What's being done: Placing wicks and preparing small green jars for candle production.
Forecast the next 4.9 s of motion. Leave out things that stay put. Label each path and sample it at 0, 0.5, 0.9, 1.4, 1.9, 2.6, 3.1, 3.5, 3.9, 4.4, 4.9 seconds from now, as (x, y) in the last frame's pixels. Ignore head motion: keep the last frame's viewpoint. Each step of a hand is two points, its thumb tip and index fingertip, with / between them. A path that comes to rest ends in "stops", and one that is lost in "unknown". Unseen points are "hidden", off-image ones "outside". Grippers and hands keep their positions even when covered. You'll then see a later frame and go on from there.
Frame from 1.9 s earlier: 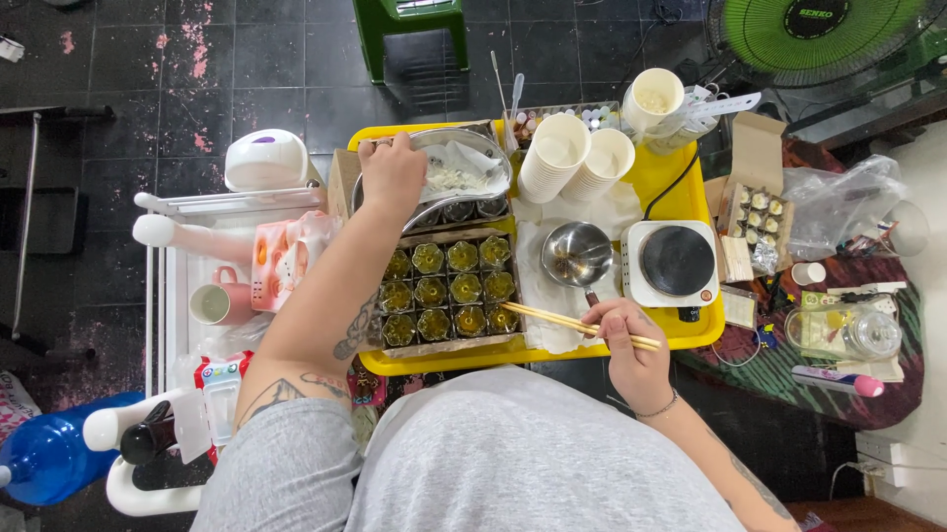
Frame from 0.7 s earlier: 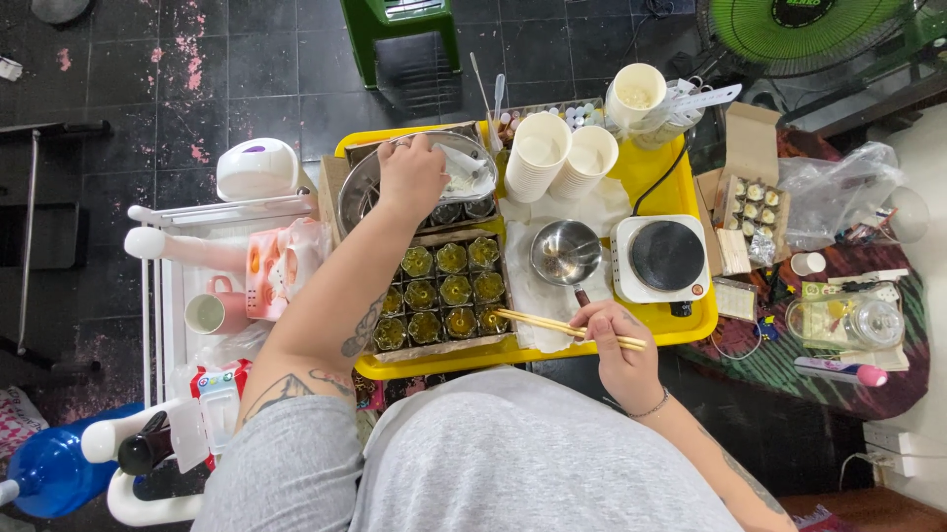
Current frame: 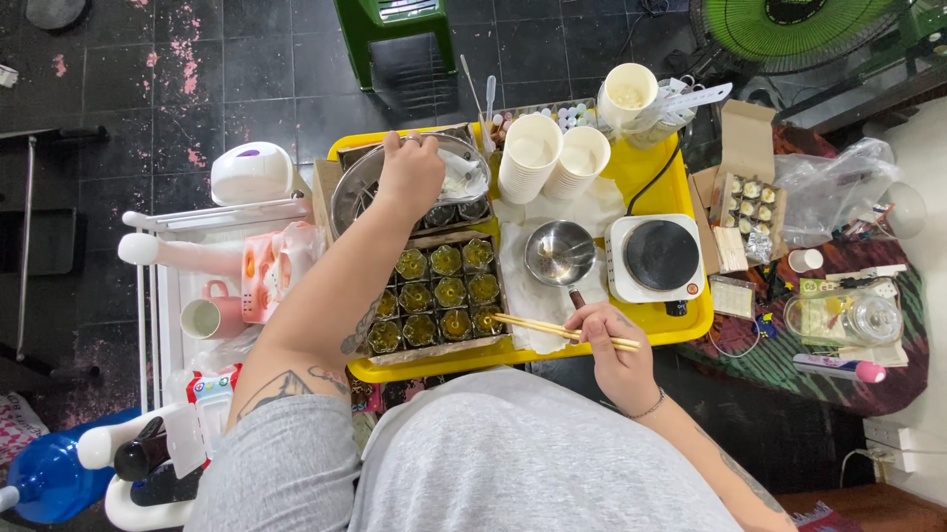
pair of wooden chopsticks: (565, 331) (567, 334) (569, 334) (535, 308) (482, 302) (499, 318) (502, 330) (497, 335) (489, 334) (531, 318) (515, 340)
small white candle wick with metal tab: hidden hidden hidden (460, 243) (455, 290) (481, 303) (477, 317) (466, 325) (461, 330) (407, 320) hidden
left hand: (424, 176)/(425, 174) (433, 185)/(427, 173) (432, 168)/(428, 166) (454, 246)/(455, 239) (445, 303)/(441, 297) (429, 297)/(444, 288) (458, 324)/(450, 315) (446, 324)/(442, 320) (440, 328)/(436, 323) (400, 311)/(397, 308) (392, 327)/(397, 329)
right hand: (591, 321)/(584, 342) (591, 323)/(585, 343) (594, 323)/(586, 344) (542, 289)/(531, 300) (457, 303)/(464, 282) (486, 309)/(486, 291) (489, 326)/(492, 309) (477, 334)/(480, 317) (467, 338)/(466, 315) (531, 316)/(523, 299) (518, 345)/(509, 332)

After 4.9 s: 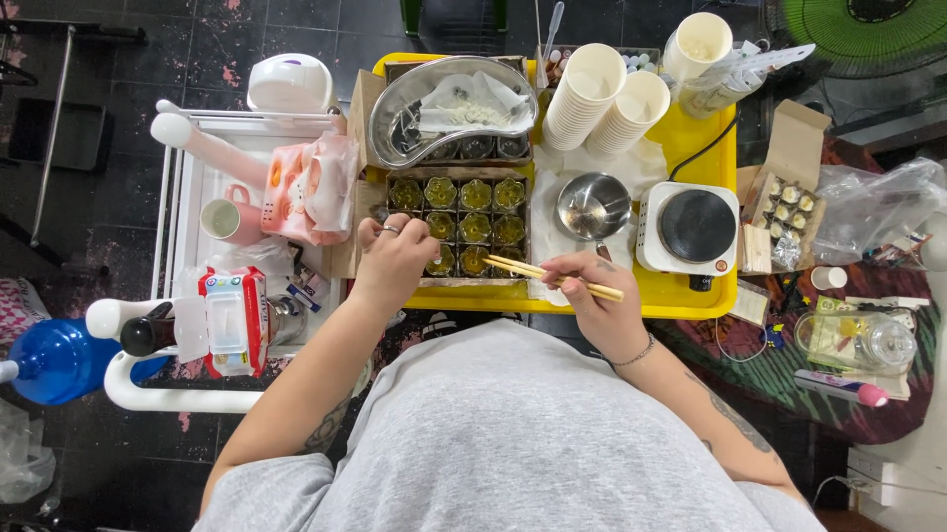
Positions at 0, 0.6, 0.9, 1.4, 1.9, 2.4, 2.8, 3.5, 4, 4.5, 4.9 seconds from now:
pair of wooden chopsticks: (553, 276) (556, 279) (557, 279) (558, 279) (575, 276) (730, 283) (753, 296) (751, 291) (732, 292) (725, 298) (723, 300)
small white candle wick with metal tab: hidden hidden hidden hidden (444, 236) (588, 211) (594, 200) (581, 206) (592, 207) (606, 212) hidden
left hand: (424, 255)/(428, 257) (421, 253)/(425, 256) (419, 254)/(424, 257) (429, 253)/(429, 251) (446, 237)/(444, 231) (582, 206)/(574, 208) (593, 215)/(603, 201) (589, 218)/(581, 226) (586, 216)/(583, 220) (598, 224)/(598, 211) (584, 235)/(576, 185)
right hand: (558, 280)/(547, 270) (561, 280)/(550, 269) (563, 282)/(551, 268) (566, 281)/(552, 269) (594, 281)/(572, 267) (790, 312)/(752, 282) (813, 324)/(771, 294) (813, 319)/(771, 290) (792, 318)/(749, 289) (781, 324)/(737, 296) (777, 323)/(732, 298)

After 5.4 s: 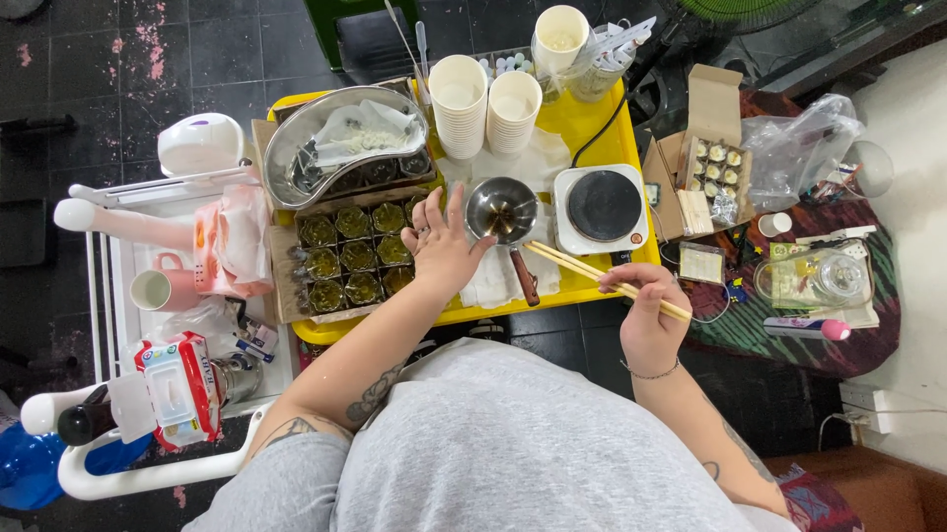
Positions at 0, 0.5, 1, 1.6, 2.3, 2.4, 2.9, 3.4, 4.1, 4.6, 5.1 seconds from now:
pair of wooden chopsticks: (608, 279) (609, 280) (577, 275) (423, 266) (327, 239) (324, 238) (327, 241) (323, 239) (328, 231) (322, 271) (326, 268)
left hand: (492, 241)/(456, 186) (486, 245)/(472, 210) (405, 224)/(455, 233) (298, 317)/(290, 303) (286, 321)/(284, 303) stops
right hand: (654, 291)/(620, 274) (655, 292)/(621, 275) (624, 285)/(592, 269) (448, 266)/(434, 263) (318, 239)/(329, 240) (316, 237)/(325, 237) (319, 231)/(322, 224) (315, 230)/(316, 220) (325, 218)/(327, 210) (319, 268)/(318, 258) (326, 265)/(316, 255)

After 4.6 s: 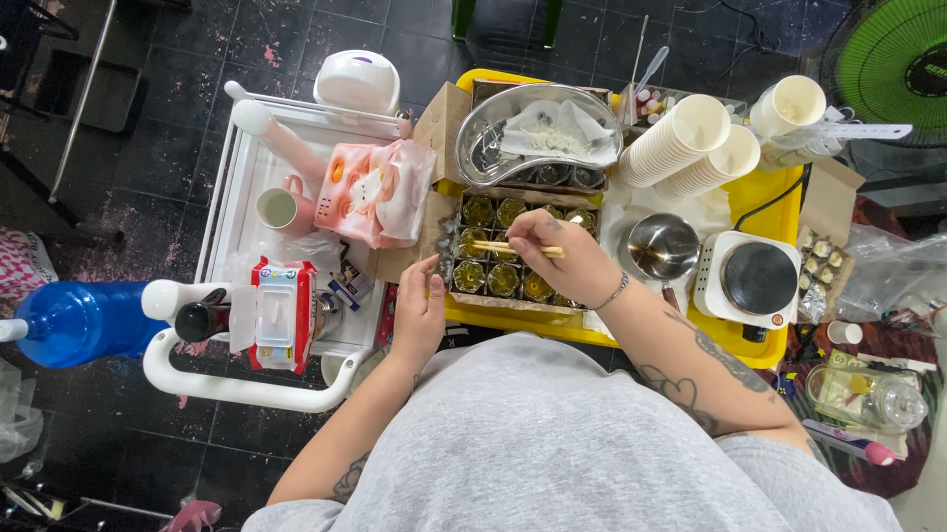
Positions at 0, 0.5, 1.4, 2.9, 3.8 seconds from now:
pair of wooden chopsticks: (518, 248) (518, 246) (515, 247) (504, 282) (505, 275)
right hand: (516, 244)/(517, 234) (517, 243)/(514, 230) (520, 243)/(514, 230) (502, 287)/(483, 277) (502, 275)/(479, 263)

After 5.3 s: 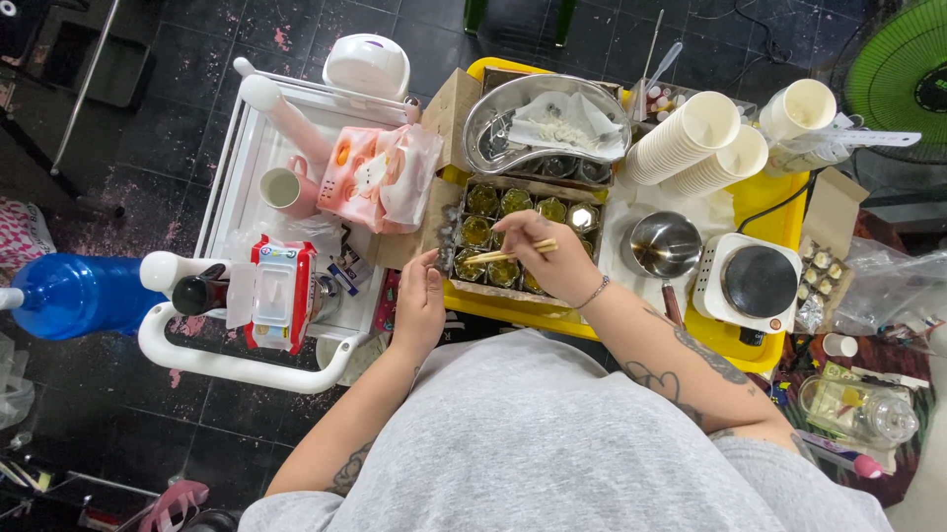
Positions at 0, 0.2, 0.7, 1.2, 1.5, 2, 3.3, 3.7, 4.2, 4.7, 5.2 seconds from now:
pair of wooden chopsticks: (511, 253) (518, 250) (525, 250) (513, 246) (528, 237) (552, 219) (536, 213) (536, 215) (551, 217) (519, 258) (513, 255)
right hand: (513, 242)/(499, 229) (529, 228)/(519, 212) (540, 237)/(520, 224) (519, 221)/(508, 212) (550, 198)/(540, 193) (590, 182)/(582, 172) (553, 186)/(544, 179) (552, 191)/(541, 184) (571, 193)/(561, 183) (519, 246)/(509, 220) (511, 242)/(500, 226)

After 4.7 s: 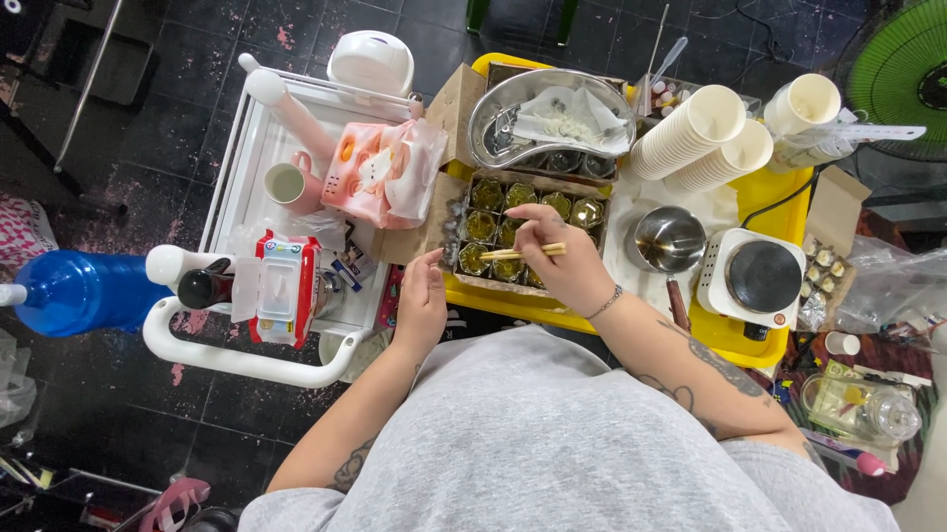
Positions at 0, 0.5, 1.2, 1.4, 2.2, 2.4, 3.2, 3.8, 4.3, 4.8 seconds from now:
pair of wooden chopsticks: (522, 253) (517, 251) (516, 252) (513, 252) (511, 249) (524, 247) (558, 266) (556, 265) (566, 264) (569, 237)
right hand: (523, 241)/(513, 214) (515, 237)/(504, 221) (510, 239)/(499, 213) (507, 238)/(496, 211) (506, 236)/(495, 212) (524, 236)/(513, 207) (556, 253)/(546, 238) (553, 254)/(543, 243) (565, 251)/(558, 234) (570, 226)/(564, 211)

